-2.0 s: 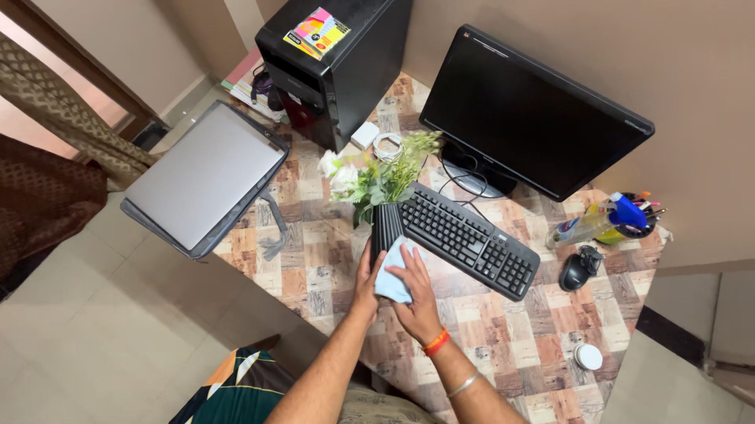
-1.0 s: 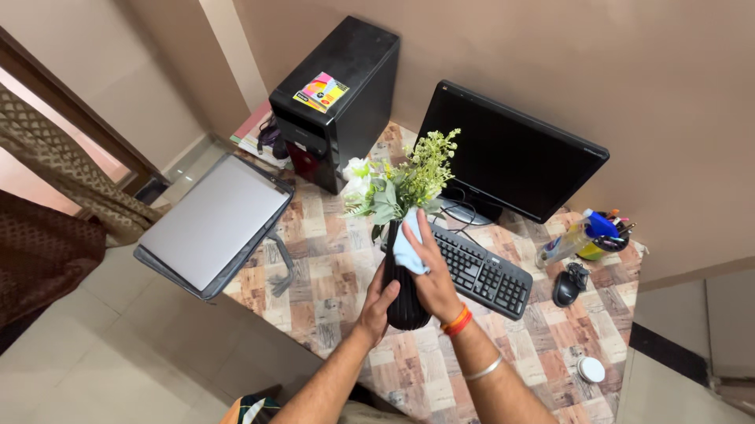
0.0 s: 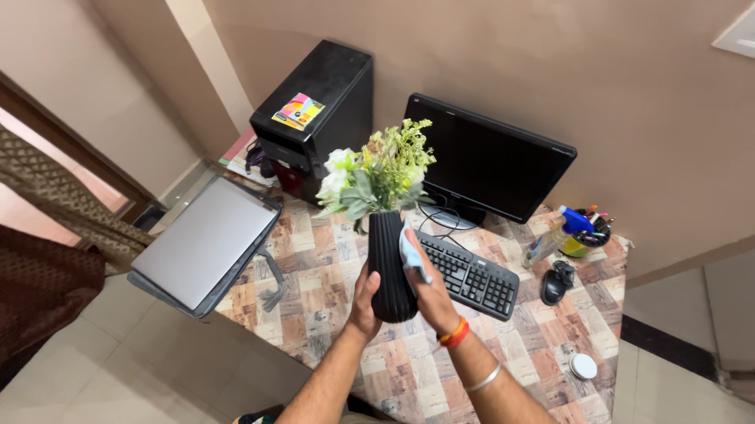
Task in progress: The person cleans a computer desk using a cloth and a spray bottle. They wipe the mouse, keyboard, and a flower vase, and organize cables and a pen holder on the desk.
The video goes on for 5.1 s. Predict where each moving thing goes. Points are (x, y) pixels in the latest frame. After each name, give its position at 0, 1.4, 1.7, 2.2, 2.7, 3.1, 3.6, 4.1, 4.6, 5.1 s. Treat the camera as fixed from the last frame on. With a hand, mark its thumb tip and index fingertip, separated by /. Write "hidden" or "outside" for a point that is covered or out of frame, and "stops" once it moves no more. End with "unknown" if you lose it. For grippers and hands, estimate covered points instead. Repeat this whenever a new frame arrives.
black ribbed vase with flowers: (388, 247) (381, 248) (384, 249) (378, 252) (401, 247) (399, 246) (410, 237) (446, 258) (451, 245) (473, 237)
light blue cloth: (412, 252) (405, 289) (403, 246) (416, 284) (430, 272) (417, 293) (430, 301) (469, 277) (454, 302) (498, 291)
left hand: (375, 275)/(386, 250) (380, 266)/(375, 246) (393, 273)/(388, 252) (361, 268)/(389, 262) (403, 267)/(395, 246) (393, 268)/(396, 246) (404, 259)/(402, 231) (431, 277)/(443, 244) (444, 279)/(441, 237) (469, 262)/(468, 235)
right hand: (408, 268)/(404, 235) (399, 311)/(395, 274) (400, 270)/(397, 233) (410, 292)/(407, 261) (419, 280)/(423, 249) (412, 309)/(415, 268) (423, 315)/(430, 278) (460, 287)/(480, 246) (449, 313)/(463, 276) (489, 305)/(496, 266)

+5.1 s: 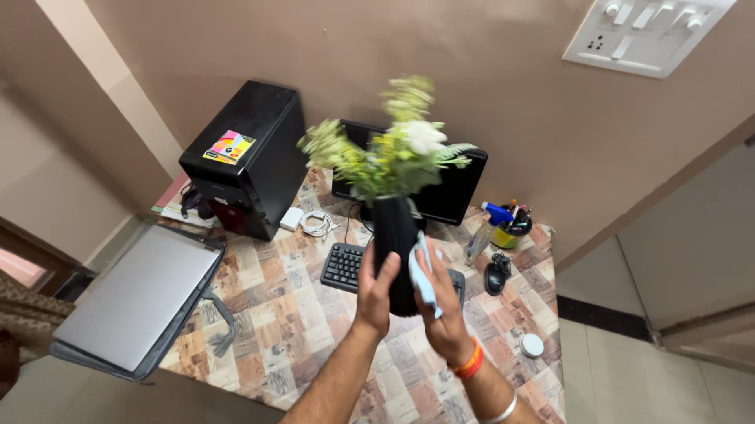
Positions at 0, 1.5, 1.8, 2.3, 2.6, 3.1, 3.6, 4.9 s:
black ribbed vase with flowers: (394, 233) (423, 301) (402, 290) (413, 307) (395, 281) (429, 279) (411, 271) (426, 273)
light blue cloth: (422, 276) (507, 331) (457, 371) (469, 307) (464, 332) (512, 309) (480, 284) (476, 276)
left hand: (394, 256)/(393, 234) (430, 317)/(425, 266) (425, 304)/(392, 265) (439, 333)/(399, 277) (440, 321)/(386, 256) (457, 314)/(405, 244) (448, 299)/(390, 247) (432, 316)/(450, 292)
right hand: (419, 289)/(416, 254) (427, 333)/(451, 270) (421, 345)/(422, 308) (447, 290)/(430, 272) (439, 325)/(435, 286) (480, 287)/(460, 242) (452, 280)/(439, 250) (469, 288)/(435, 285)

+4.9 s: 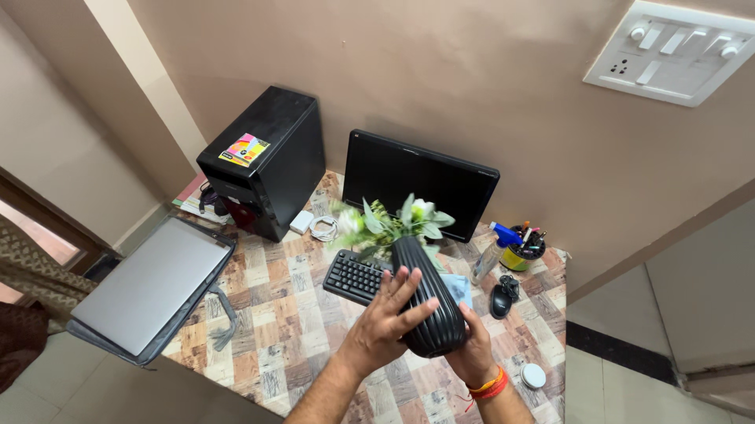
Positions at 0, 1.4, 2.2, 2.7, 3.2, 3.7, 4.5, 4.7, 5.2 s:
black ribbed vase with flowers: (421, 283) (384, 295) (393, 325) (448, 326) (462, 343) (456, 349) (472, 352) (481, 344) (481, 344)
light blue cloth: (457, 290) (412, 329) (397, 388) (406, 391) stops
left hand: (422, 326)/(439, 304) (405, 331)/(370, 283) (404, 352)/(385, 332) (448, 350)/(435, 328) (450, 363)/(439, 345) (442, 374)/(428, 348) (449, 388)/(438, 364) (455, 397)/(440, 380) (549, 355)/(524, 326)
right hand: (464, 303)/(432, 296) (412, 336)/(407, 303) (395, 386)/(409, 343) (439, 359)/(450, 338) (449, 371)/(459, 356) (442, 376)/(457, 359) (456, 394)/(463, 381) (487, 387)/(493, 363) (562, 344)/(561, 333)

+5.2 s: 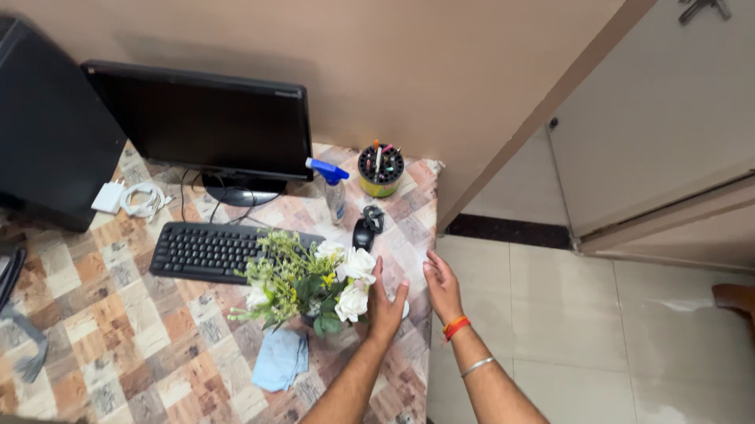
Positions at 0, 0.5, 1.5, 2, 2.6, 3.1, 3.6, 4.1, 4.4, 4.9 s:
black ribbed vase with flowers: (313, 309) (313, 309) (313, 309) (313, 309) (313, 309) (313, 309) (314, 302) (329, 287) (335, 272) (357, 264)
round yellow and black pen holder with pens: (380, 171) (380, 171) (397, 181) (400, 251) (366, 345) (362, 361) stops
left hand: (406, 285)/(380, 261) (402, 237)/(374, 220) (379, 201)/(372, 192) (383, 279)/(372, 263) (344, 372)/(336, 350) (308, 345)/(291, 326) (327, 311)/(311, 304) (312, 302)/(322, 297) (336, 298)/(323, 277) (362, 264)/(343, 249)
right hand: (426, 267)/(428, 254) (410, 240)/(421, 217) (408, 205)/(419, 176) (412, 279)/(425, 245) (382, 379)/(398, 338) (387, 339)/(388, 313) (334, 316)/(338, 293) (348, 302)/(353, 279) (358, 293)/(354, 275) (376, 268)/(381, 245)

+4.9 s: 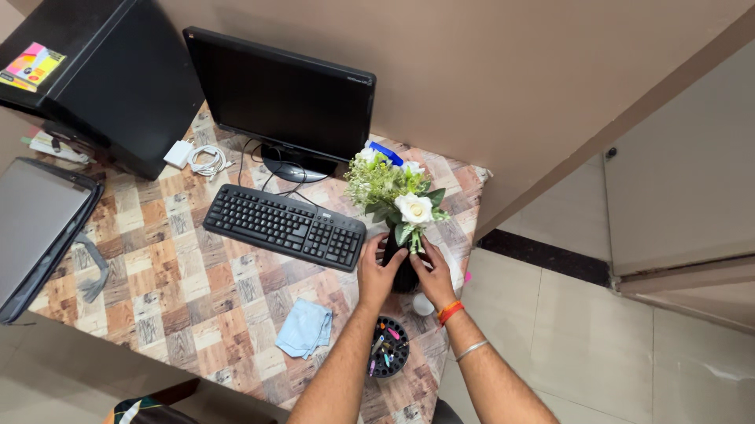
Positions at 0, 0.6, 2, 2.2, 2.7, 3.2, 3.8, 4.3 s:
black ribbed vase with flowers: (401, 250) (464, 216) (455, 203) (448, 201) (441, 192) stops
left hand: (404, 252)/(387, 234) (440, 230)/(446, 210) (458, 221)/(444, 200) (451, 222)/(431, 191) (363, 232)/(388, 216) (339, 244)/(365, 226) (334, 259)/(358, 243) (339, 251)/(354, 237)
right hand: (414, 259)/(421, 238) (451, 234)/(475, 209) (454, 216)/(462, 211) (452, 228)/(460, 216) (469, 241)/(449, 228) (449, 249)/(436, 235) (439, 278)/(440, 257) (415, 264)/(419, 247)

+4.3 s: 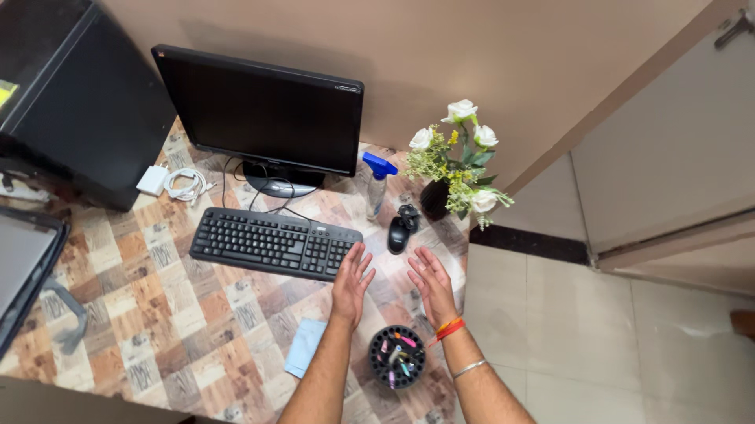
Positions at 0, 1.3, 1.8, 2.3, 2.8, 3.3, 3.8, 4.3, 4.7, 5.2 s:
black ribbed vase with flowers: (438, 194) (438, 194) (438, 194) (438, 194) (438, 194) (438, 194) (438, 194) (439, 194) (430, 175) (399, 171)
clear spray bottle with blue nozzle: (376, 184) (343, 250) (292, 300) (272, 296) (253, 313) (237, 323) stops
left hand: (345, 262)/(357, 245) (341, 274)/(333, 245) (297, 314)/(283, 292) (260, 314)/(260, 287) (235, 324)/(239, 293) (306, 354)/(307, 345) (399, 246)/(394, 228) (429, 208)/(423, 198) (418, 202)/(412, 182) (404, 205)/(385, 173)
right hand: (423, 266)/(422, 248) (340, 291)/(354, 253) (298, 348)/(307, 301) (266, 326)/(274, 290) (243, 339)/(251, 304) (350, 299)/(365, 272) (411, 263)/(434, 246) (436, 207)/(448, 208) (423, 205)/(443, 190) (394, 220)/(424, 185)

